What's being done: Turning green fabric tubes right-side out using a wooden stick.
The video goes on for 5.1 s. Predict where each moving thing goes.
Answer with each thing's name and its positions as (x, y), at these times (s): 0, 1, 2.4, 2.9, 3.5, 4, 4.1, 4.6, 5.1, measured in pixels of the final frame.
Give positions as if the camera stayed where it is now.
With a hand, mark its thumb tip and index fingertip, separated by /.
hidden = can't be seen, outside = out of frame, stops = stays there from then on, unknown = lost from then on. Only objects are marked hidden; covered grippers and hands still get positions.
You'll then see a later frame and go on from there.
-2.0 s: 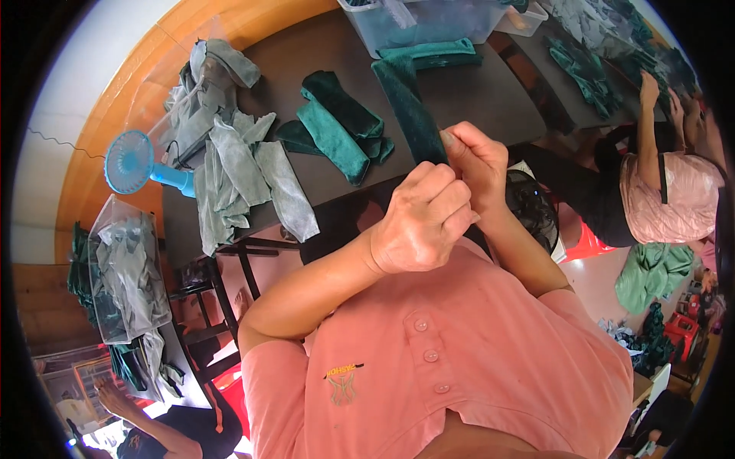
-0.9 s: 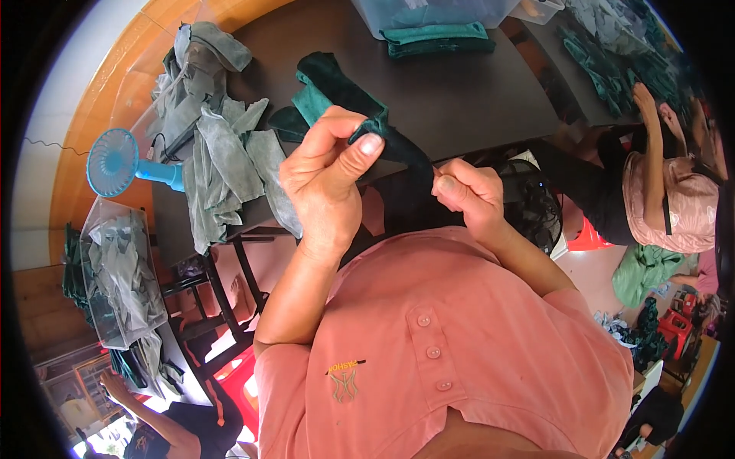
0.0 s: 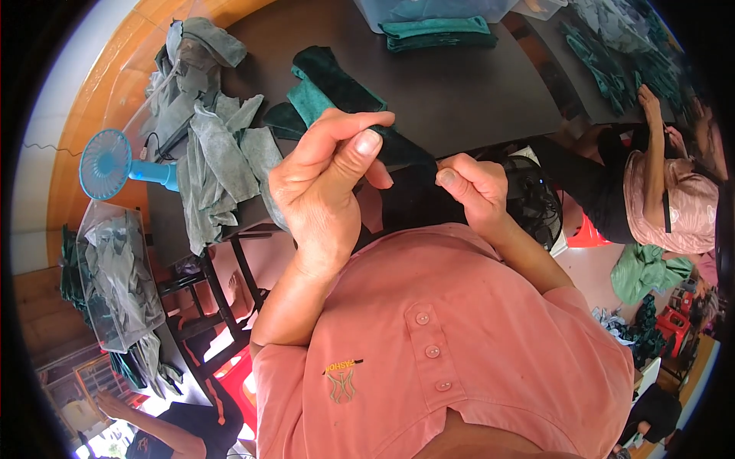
green velvet fabric tube: (404, 155) (406, 165) (422, 167) (418, 155) (408, 132) (408, 177) (416, 165) (473, 80) (491, 86)
wooden stick: hidden hidden hidden (446, 185) (494, 172) (469, 66) (513, 49) (578, 69) (573, 60)
left hand: (375, 135)/(380, 120) (382, 142)/(384, 118) (403, 146)/(411, 123) (386, 129)/(405, 128) (353, 115)/(353, 93) (423, 136)/(376, 63) (430, 131)/(419, 97) (409, 60)/(454, 107) (463, 122)/(453, 128)
right hand: (440, 173)/(442, 182) (440, 180)/(439, 196) (444, 183)/(441, 196) (453, 186)/(467, 211) (496, 191)/(500, 200) (414, 121)/(423, 106) (437, 79)/(442, 75) (527, 13)/(529, 5) (539, 37)/(544, 34)

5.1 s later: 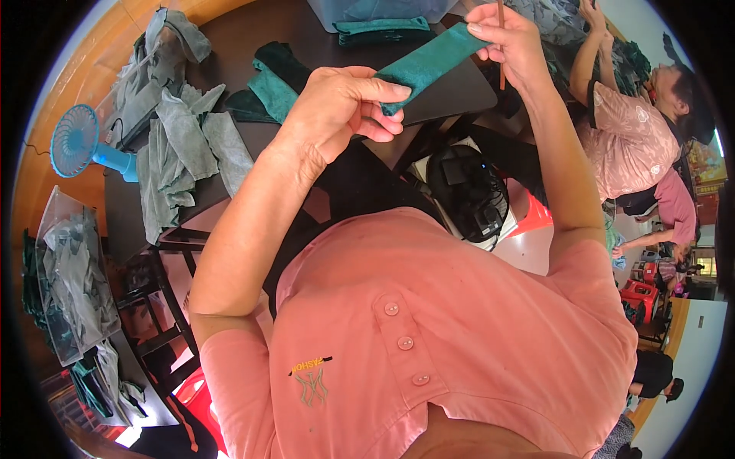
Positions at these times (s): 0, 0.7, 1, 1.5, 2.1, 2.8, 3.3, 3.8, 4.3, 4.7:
green velvet fabric tube: (430, 63) (432, 73) (426, 89) (393, 126) (385, 99) (383, 108) (376, 132) (375, 132) (369, 132) (376, 136)
wooden stick: (502, 40) (501, 46) (480, 51) (397, 62) (411, 48) (434, 44) (413, 53) (418, 57) (418, 63) (418, 67)
left hand: (406, 87)/(397, 95) (403, 89)/(392, 89) (402, 104)/(390, 76) (366, 113)/(351, 82) (234, 378)/(229, 382) (324, 156)/(322, 135) (336, 142)/(312, 114) (331, 143)/(328, 126) (334, 140)/(329, 129) (330, 143)/(328, 134)
right hand: (471, 25)/(475, 22) (472, 47)/(475, 43) (460, 72)/(462, 61) (378, 109)/(358, 80) (392, 76)/(373, 66) (394, 91)/(384, 73) (371, 129)/(363, 106) (364, 128)/(361, 108) (357, 133)/(359, 111) (359, 139)/(361, 120)

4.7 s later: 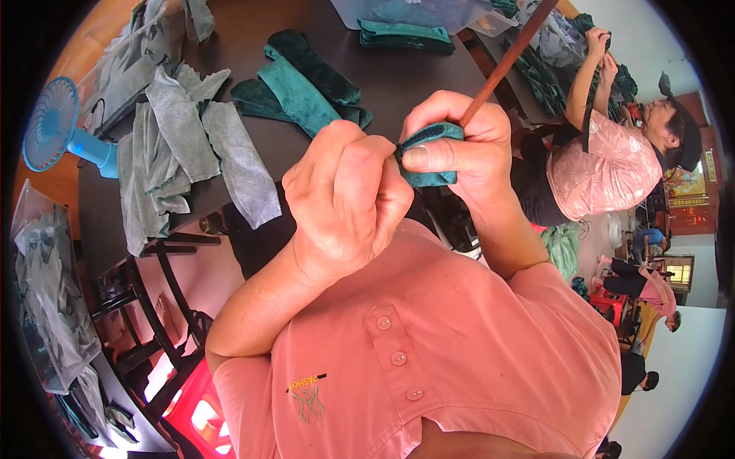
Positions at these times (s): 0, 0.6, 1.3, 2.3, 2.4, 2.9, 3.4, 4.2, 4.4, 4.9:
green velvet fabric tube: (430, 158) (420, 164) (395, 149) (420, 161) (422, 157) (436, 168) (456, 166) (459, 154) (447, 142) (453, 80)
wooden stick: (482, 95) (469, 92) (477, 102) (483, 105) (484, 106) (485, 110) (483, 110) (464, 108) (426, 126) (496, 77)
left hand: (374, 158)/(386, 150) (371, 161)/(374, 157) (389, 156)/(379, 129) (392, 151)/(389, 127) (397, 151)/(389, 122) (396, 155)/(400, 140) (415, 148)/(420, 131) (425, 141)/(415, 135) (430, 125)/(413, 126) (384, 66)/(378, 71)
right hand: (409, 158)/(410, 137) (423, 143)/(410, 130) (414, 141)/(416, 129) (427, 137)/(429, 133) (431, 136)/(430, 131) (437, 144)/(435, 138) (445, 134)/(441, 131) (432, 143)/(429, 136) (417, 182)/(409, 164) (474, 99)/(475, 90)

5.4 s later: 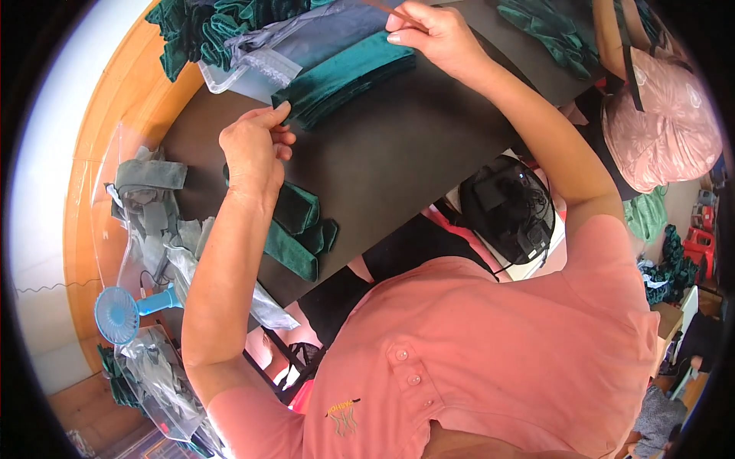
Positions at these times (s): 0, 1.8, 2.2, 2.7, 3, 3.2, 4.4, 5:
green velvet fabric tube: (341, 71) (350, 73) (355, 77) (328, 94) stops
wooden stick: (404, 17) (381, 67) (386, 64) (379, 227) (351, 264) (358, 257) (333, 285) (311, 284)
green velvet fabric tube: (285, 247) (285, 247) (285, 247) (281, 240) (277, 259) (264, 277) (261, 267) (247, 318)
left hand: (285, 102)/(279, 111) (309, 122)/(314, 97) (312, 127)/(321, 104) (281, 229)/(275, 232) (266, 242)/(267, 243) (243, 260)/(249, 258) (269, 276)/(266, 275) (237, 316)/(205, 241)
right hand: (391, 35)/(398, 27) (400, 53)/(396, 43) (405, 67)/(400, 56) (377, 257)/(390, 263) (371, 253)/(377, 282) (368, 267)/(381, 282) (344, 296)/(353, 301) (327, 289)/(326, 296)

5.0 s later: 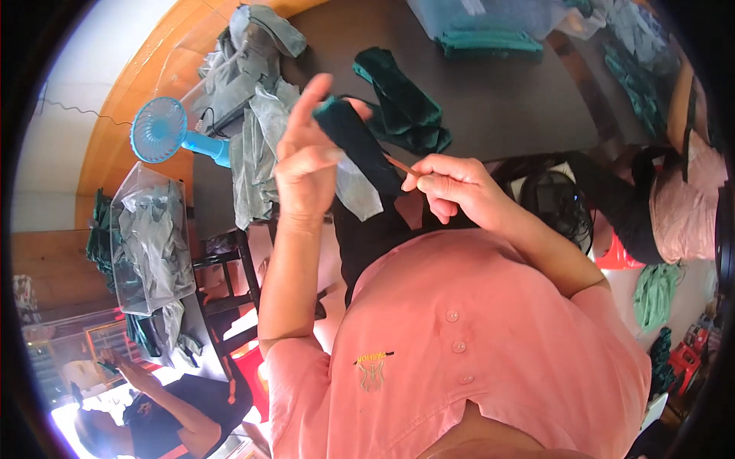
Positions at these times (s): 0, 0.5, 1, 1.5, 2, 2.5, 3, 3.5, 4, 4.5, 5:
wooden stick: (408, 171) (432, 133) (446, 136) (455, 142) (463, 148) (464, 156) (467, 160) hidden hidden hidden (474, 146)
green velvet fabric tube: (359, 147) (397, 127) (407, 121) (418, 146) (425, 138) (425, 142) (432, 148) (440, 161) (437, 165) (446, 174) (471, 207)
left hand: (331, 154)/(335, 81) (383, 122)/(379, 108) (405, 115)/(394, 102) (454, 137)/(422, 139) (397, 125)/(384, 117) (392, 131)/(397, 106) (398, 133)/(407, 114) (414, 136)/(421, 131) (416, 138)/(417, 128) (437, 143)/(432, 129) (494, 189)/(495, 168)
right hand: (422, 180)/(413, 191) (437, 149)/(432, 166) (454, 149)/(452, 161) (446, 184)/(444, 191) (469, 154)/(465, 170) (472, 162)/(468, 170) (472, 164)/(470, 174) (473, 174)/(471, 189) (473, 173)/(473, 191) (478, 177)/(477, 192) (486, 163)/(484, 183)

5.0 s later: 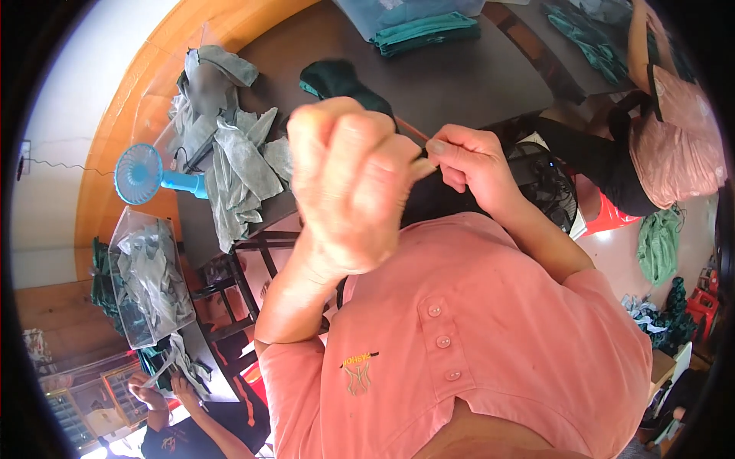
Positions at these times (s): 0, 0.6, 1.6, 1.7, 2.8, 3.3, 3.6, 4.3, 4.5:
green velvet fabric tube: (411, 189) (393, 120) (370, 123) (372, 119) (372, 142) (374, 142) (374, 143) (376, 150) (377, 150)
left hand: (424, 165)/(411, 143) (434, 198)/(395, 169) (348, 133)/(337, 107) (340, 136)/(310, 95) (332, 129)/(324, 109) (337, 132)/(332, 116) (335, 135)/(331, 119) (343, 144)/(335, 121) (345, 143)/(336, 125)
right hand: (431, 145)/(435, 165) (428, 127)/(423, 143) (422, 145)/(428, 163) (423, 145)/(428, 162) (416, 154)/(421, 174) (413, 152)/(416, 166) (415, 153)/(417, 162) (417, 159)/(420, 166) (419, 161)/(421, 164)

